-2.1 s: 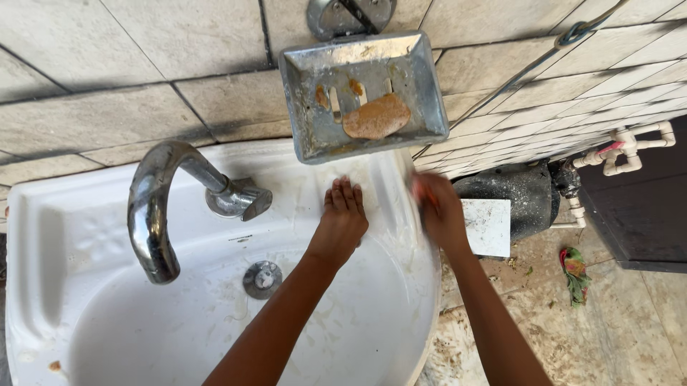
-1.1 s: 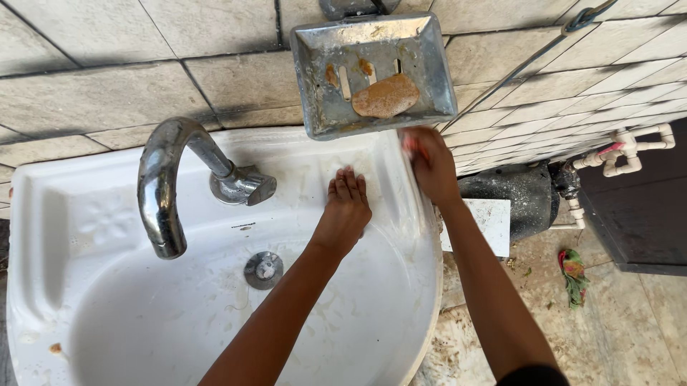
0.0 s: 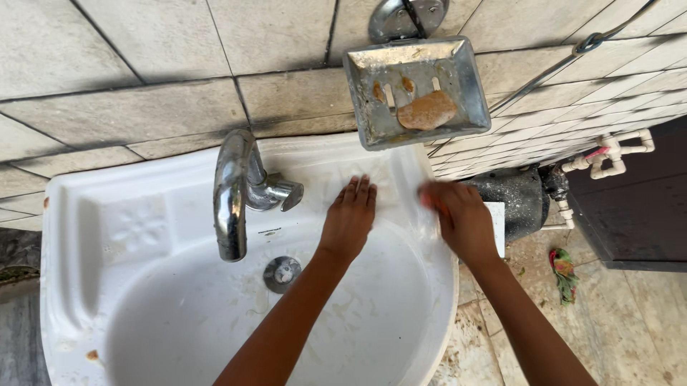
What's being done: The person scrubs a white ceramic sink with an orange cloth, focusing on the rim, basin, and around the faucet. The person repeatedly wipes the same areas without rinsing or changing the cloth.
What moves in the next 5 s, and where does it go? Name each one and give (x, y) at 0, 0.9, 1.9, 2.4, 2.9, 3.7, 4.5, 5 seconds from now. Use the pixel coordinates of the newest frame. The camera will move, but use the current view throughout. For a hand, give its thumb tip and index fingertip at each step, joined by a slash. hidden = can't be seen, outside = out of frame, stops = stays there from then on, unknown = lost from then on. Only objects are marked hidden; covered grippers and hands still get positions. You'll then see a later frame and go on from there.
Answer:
orange scrubbing cloth: (428, 199) (391, 185) (393, 217) (405, 237) (415, 238) (398, 142) (448, 203) (446, 201)
left hand: (362, 213)/(369, 183) (333, 208)/(338, 186) (335, 205)/(337, 193) (337, 207)/(337, 188) (335, 203)/(334, 188) (339, 201)/(338, 188) (341, 200)/(345, 181) (340, 201)/(344, 181)
right hand: (439, 204)/(428, 195) (400, 191)/(398, 185) (399, 218)/(400, 209) (411, 238)/(405, 219) (417, 242)/(409, 225) (390, 142)/(396, 135) (428, 205)/(440, 189) (425, 206)/(437, 191)

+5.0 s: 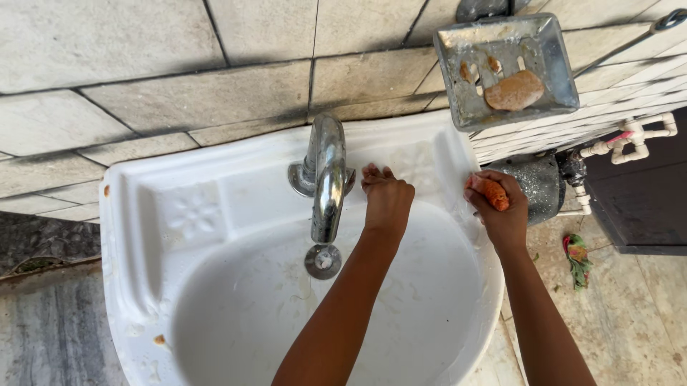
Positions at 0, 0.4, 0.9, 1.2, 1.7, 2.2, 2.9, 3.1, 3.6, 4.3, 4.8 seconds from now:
orange scrubbing cloth: (492, 193) (448, 175) (455, 150) (445, 144) (447, 122) (440, 137) (461, 110) (446, 135) (458, 127) (450, 131) (444, 134)
right hand: (470, 198)/(482, 184) (442, 169)/(444, 158) (449, 136)/(452, 131) (441, 134)/(441, 128) (446, 134)/(455, 124) (441, 134)/(447, 130) (448, 115)/(459, 118) (444, 135)/(455, 127) (448, 139)/(451, 131) (456, 126)/(465, 127) (443, 140)/(441, 124)

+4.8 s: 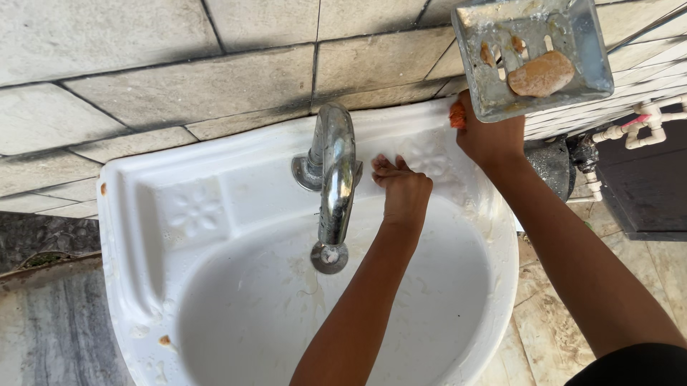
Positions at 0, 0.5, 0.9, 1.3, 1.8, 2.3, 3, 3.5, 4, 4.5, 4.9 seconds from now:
orange scrubbing cloth: (457, 115) (431, 114) (437, 111) (431, 109) (402, 115) (375, 129) (438, 130) (396, 146) (384, 145) (350, 146) (314, 123)
left hand: (391, 180)/(395, 159) (395, 180)/(400, 158) (375, 197)/(374, 180) (347, 211)/(352, 196) (348, 211)/(354, 199) (351, 211)/(355, 203) (347, 213)/(351, 202) (354, 211)/(357, 206) (348, 212)/(352, 204) (351, 213)/(357, 203) (309, 210)/(304, 192)
right hand: (456, 122)/(454, 105) (424, 117)/(428, 95) (422, 115)/(423, 97) (423, 107)/(427, 89) (408, 127)/(401, 103) (396, 139)/(385, 111) (425, 137)/(423, 111) (403, 153)/(405, 131) (401, 153)/(396, 127) (350, 149)/(344, 128) (362, 118)/(355, 105)

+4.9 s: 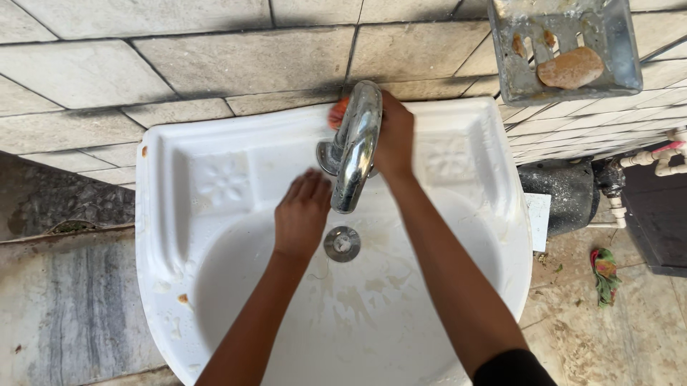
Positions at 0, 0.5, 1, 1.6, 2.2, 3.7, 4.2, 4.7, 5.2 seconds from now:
orange scrubbing cloth: (339, 113) (319, 108) (322, 111) (401, 115) (401, 100) (324, 117) (378, 137) (432, 136) (397, 154)
left hand: (329, 194)/(326, 176) (310, 204)/(300, 158) (309, 204)/(298, 158) (355, 167)/(316, 151) (353, 163)/(317, 152) (353, 165)/(315, 151) (337, 160)/(313, 146) (358, 173)/(315, 142) (322, 203)/(292, 145)
right hand: (384, 111)/(379, 98) (368, 104)/(364, 91) (345, 122)/(354, 109) (392, 115)/(403, 118) (402, 105)/(413, 107) (360, 113)/(365, 112) (382, 145)/(384, 136) (429, 150)/(432, 130) (411, 157)/(407, 145)

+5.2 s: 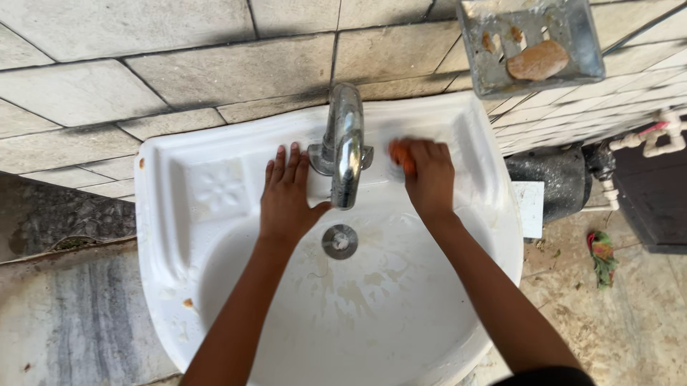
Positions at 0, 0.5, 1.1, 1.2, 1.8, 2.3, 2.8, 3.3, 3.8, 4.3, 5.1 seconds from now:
orange scrubbing cloth: (401, 155) (443, 154) (441, 146) (440, 145) (375, 183) (384, 162) (397, 150) (374, 146) (366, 180) (398, 185) (374, 182)
chrome swivel faucet: (346, 142) (358, 140) (359, 138) (352, 135) (327, 110) (327, 101) (331, 109) stops
left hand: (330, 204)/(300, 149) (386, 147)/(327, 135) (374, 143)/(336, 127) (374, 146)/(340, 124) (328, 172)/(337, 128) (332, 184)/(326, 181) (324, 201)/(309, 168) (328, 194)/(313, 162) (334, 196)/(307, 159) (336, 196)/(315, 157) (332, 197)/(314, 158)
right hand: (416, 158)/(411, 147) (444, 171)/(447, 142) (444, 162)/(444, 135) (451, 160)/(449, 134) (379, 178)/(366, 161) (386, 174)/(378, 152) (399, 162)/(391, 145) (389, 171)/(381, 150) (380, 179)/(366, 159) (409, 197)/(397, 178) (388, 190)/(378, 174)

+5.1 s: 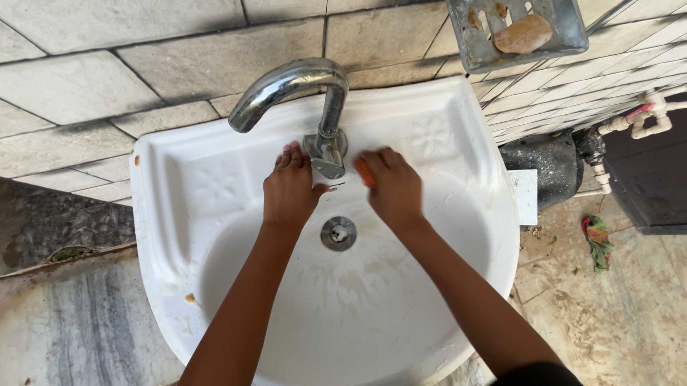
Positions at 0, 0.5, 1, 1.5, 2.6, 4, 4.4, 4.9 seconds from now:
orange scrubbing cloth: (365, 169) (430, 165) (440, 142) (440, 148) (399, 127) (434, 150) (437, 151) (412, 162)
right hand: (380, 178)/(368, 161) (436, 160)/(428, 146) (442, 150)/(442, 141) (448, 158)/(444, 143) (417, 142)/(409, 126) (435, 149)/(424, 138) (440, 155)/(425, 145) (426, 167)/(412, 158)

